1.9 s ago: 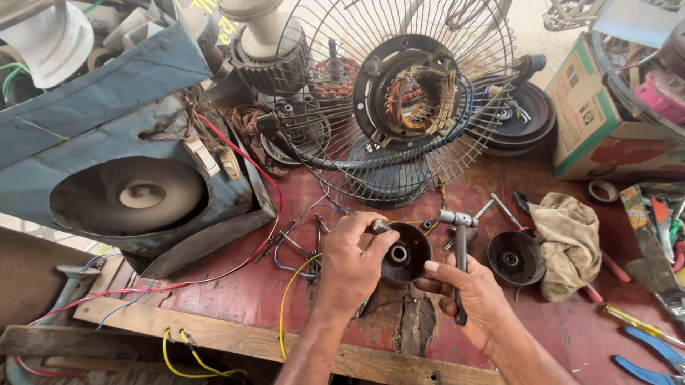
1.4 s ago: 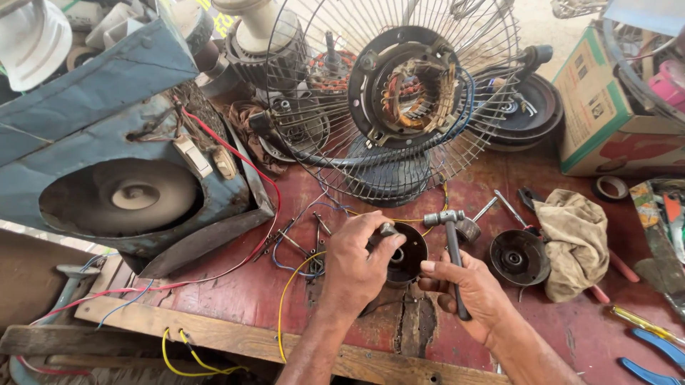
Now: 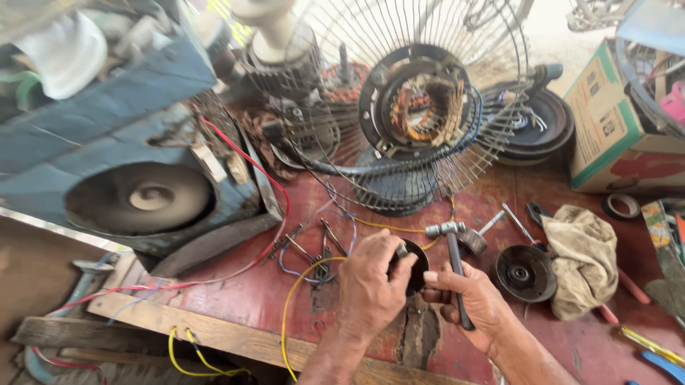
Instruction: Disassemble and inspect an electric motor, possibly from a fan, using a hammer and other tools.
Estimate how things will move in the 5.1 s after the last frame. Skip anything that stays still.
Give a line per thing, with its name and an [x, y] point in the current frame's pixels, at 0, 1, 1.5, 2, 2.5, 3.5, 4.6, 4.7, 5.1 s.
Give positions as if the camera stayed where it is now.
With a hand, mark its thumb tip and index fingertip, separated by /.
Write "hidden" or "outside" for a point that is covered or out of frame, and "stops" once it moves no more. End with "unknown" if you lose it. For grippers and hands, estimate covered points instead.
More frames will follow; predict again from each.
small ball-peen hammer: [456, 262] [467, 259] [471, 265] [603, 216] [450, 241] [454, 226] [464, 245] stops
short steel chisel: [399, 255] [410, 260] [411, 257] [412, 258] [414, 252] [354, 248] [365, 240] [382, 248] [392, 245]
left hand: [412, 254]/[400, 245] [419, 267]/[404, 260] [420, 266]/[404, 262] [420, 265]/[405, 259] [422, 264]/[408, 258] [375, 250]/[368, 256] [386, 246]/[383, 237] [397, 251]/[390, 241] [409, 249]/[399, 236]
right hand: [431, 276]/[449, 274] [454, 276]/[453, 281] [495, 294]/[492, 255] [536, 268]/[525, 235] [498, 282]/[477, 250] [433, 258]/[435, 248] [437, 272]/[456, 273] stops

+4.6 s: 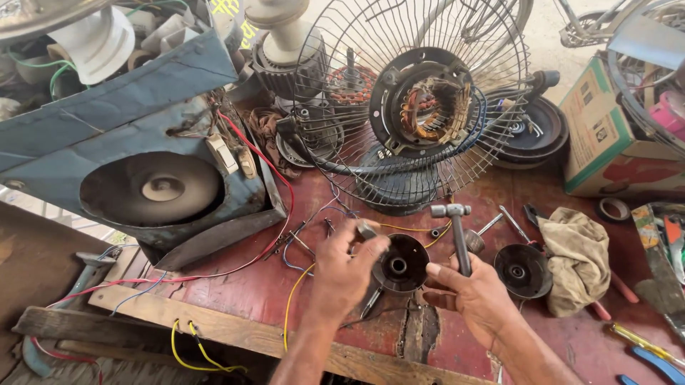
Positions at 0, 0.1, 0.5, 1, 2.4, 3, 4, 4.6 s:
small ball-peen hammer: [460, 242] [462, 244] [462, 240] [460, 243] [542, 242] [457, 230] [458, 216] [461, 252]
short steel chisel: [364, 232] [380, 240] [390, 238] [391, 239] [404, 251] [403, 253] [334, 269] [369, 221]
left hand: [384, 238]/[381, 230] [394, 244]/[388, 234] [406, 243]/[397, 229] [407, 243]/[398, 239] [410, 259]/[399, 253] [410, 265]/[400, 260] [351, 264]/[354, 271] [381, 225]/[374, 219]
right hand: [434, 267]/[452, 268] [437, 265]/[453, 267] [435, 263]/[455, 265] [434, 265]/[451, 264] [469, 291]/[472, 272] [471, 296]/[487, 288] [429, 244]/[440, 240] [432, 269]/[450, 276]

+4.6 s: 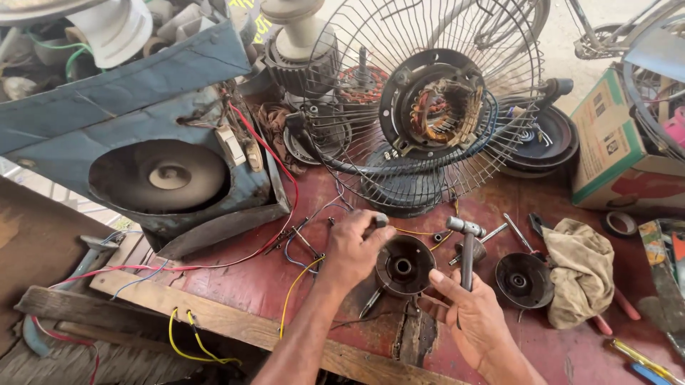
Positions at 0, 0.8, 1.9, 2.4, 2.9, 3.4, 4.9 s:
small ball-peen hammer: [468, 260] [470, 260] [462, 258] [460, 258] [446, 273] [468, 261] [551, 250]
short steel chisel: [377, 224] [383, 241] [373, 239] [371, 239] [360, 261] [394, 239] [410, 251]
motor end cover, grey outside and dark inside: [405, 265] [402, 264] [391, 265] [390, 265] [375, 282] [402, 261] [411, 269]
dark round bushing with collar: [402, 266] [401, 267] [390, 268] [388, 268] hidden hidden hidden
left hand: [389, 229]/[381, 222] [391, 242]/[388, 236] [382, 242]/[381, 237] [381, 242]/[380, 235] [373, 262]/[366, 249] [406, 244]/[400, 234] [418, 261]/[406, 254]
right hand: [437, 275]/[455, 283] [435, 273]/[456, 281] [423, 281]/[449, 285] [420, 281]/[447, 286] [408, 301]/[427, 300] [430, 281]/[455, 286] [490, 300]/[499, 294]

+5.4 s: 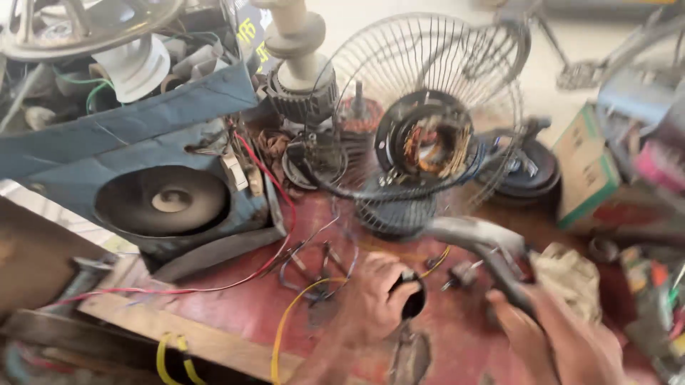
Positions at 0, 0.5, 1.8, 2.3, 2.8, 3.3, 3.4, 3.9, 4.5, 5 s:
small ball-peen hammer: [507, 278] [476, 283] hidden hidden hidden hidden hidden [459, 320] stops
short steel chisel: [406, 277] [407, 277] [365, 249] stops
motor end cover, grey outside and dark inside: [409, 295] [411, 294] [399, 292] [411, 286] [412, 289] [400, 292] [395, 289] [378, 298] [399, 314] [399, 340]
dark round bushing with collar: hidden hidden [395, 294] [405, 286] [413, 285] [405, 289] [401, 287] [460, 294] [438, 347] [438, 347]
left hand: [412, 288]/[404, 279] [414, 289]/[407, 277] [412, 324]/[393, 247] [423, 328]/[405, 254] [390, 272]/[397, 260] [380, 279]/[382, 268] [375, 277]/[379, 268] [351, 286]/[359, 276] [374, 300]/[376, 289] [382, 317]/[387, 306]
right hand: [505, 298]/[490, 306] [469, 337]/[474, 331] [433, 292]/[418, 274] [446, 274]/[426, 262] [417, 300]/[432, 251] [403, 304]/[410, 269] [395, 307]/[408, 278] [452, 301]/[462, 298] [454, 321]/[454, 304] [420, 339]/[410, 317]

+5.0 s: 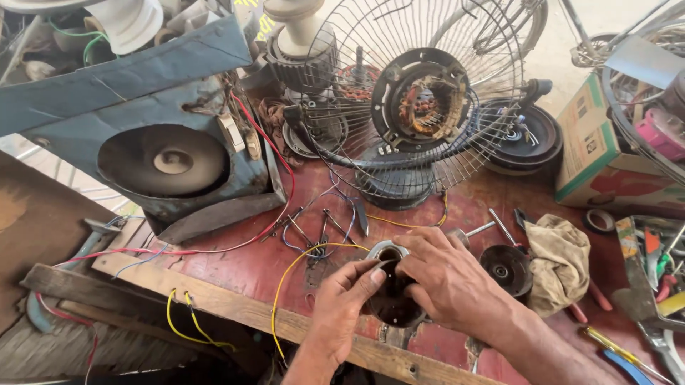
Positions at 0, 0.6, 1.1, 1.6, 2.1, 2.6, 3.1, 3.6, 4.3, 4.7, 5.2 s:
small ball-peen hammer: [454, 277] [454, 277] [454, 277] [454, 277] [454, 277] [454, 277] [454, 277] [460, 262] [415, 229] [408, 249] [416, 263]
motor end cover, grey outside and dark inside: [393, 294] [385, 284] [388, 282] [390, 275] [391, 288] [389, 262] [387, 254] stops
left hand: [376, 271]/[382, 263] [365, 263]/[372, 259] [366, 260]/[371, 255] [366, 254]/[373, 252] [357, 259]/[375, 268] [379, 271]/[365, 255] [407, 287]/[375, 219] [408, 282]/[369, 216] [404, 282]/[368, 221] [409, 285]/[370, 222] [410, 280]/[369, 224]
right hand: [412, 291]/[402, 270] [459, 314]/[453, 302] [473, 301]/[459, 289] [469, 311]/[468, 297] [415, 308]/[411, 270] [402, 257]/[405, 249] [452, 275]/[464, 265] [458, 272]/[474, 263] [424, 266]/[424, 230] [428, 282]/[420, 246] [447, 290]/[441, 260]

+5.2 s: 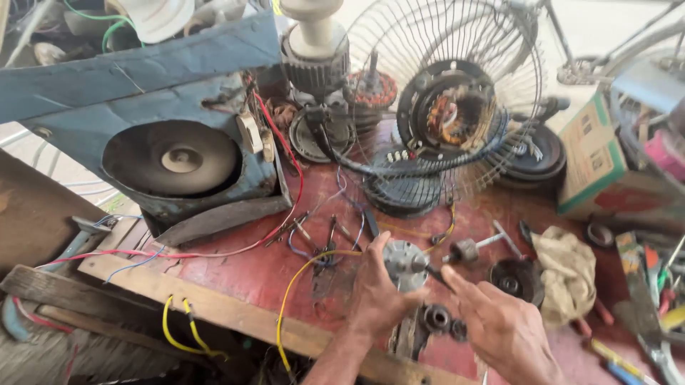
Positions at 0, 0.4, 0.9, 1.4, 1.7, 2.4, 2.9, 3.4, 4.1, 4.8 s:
small ball-peen hammer: [437, 275] [457, 280] [458, 274] [426, 287] [439, 278] [418, 260] [478, 295] [497, 306] stops
motor end cover, grey outside and dark inside: [402, 265] [403, 273] [401, 267] [401, 266] [409, 264] [399, 267] [380, 253] [350, 254] stops
small dark retaining ring: [458, 329] [458, 329] [458, 329] [458, 329] [458, 329] [458, 329] [458, 329] [465, 331] [474, 333] [475, 332]
left hand: [426, 292]/[385, 233] [427, 296]/[384, 237] [415, 301]/[377, 231] [421, 297]/[377, 234] [421, 295]/[376, 234] [422, 295]/[373, 230] [400, 280]/[353, 229] [370, 271]/[342, 230] [426, 332]/[422, 311] [428, 332]/[421, 302]
right hand: [465, 304]/[459, 272] [470, 310]/[469, 278] [467, 302]/[467, 268] [450, 305]/[440, 272] [460, 308]/[448, 279] [442, 282]/[434, 250] [488, 310]/[486, 297] [442, 341]/[441, 301] [476, 334]/[475, 315] [467, 337]/[468, 312]

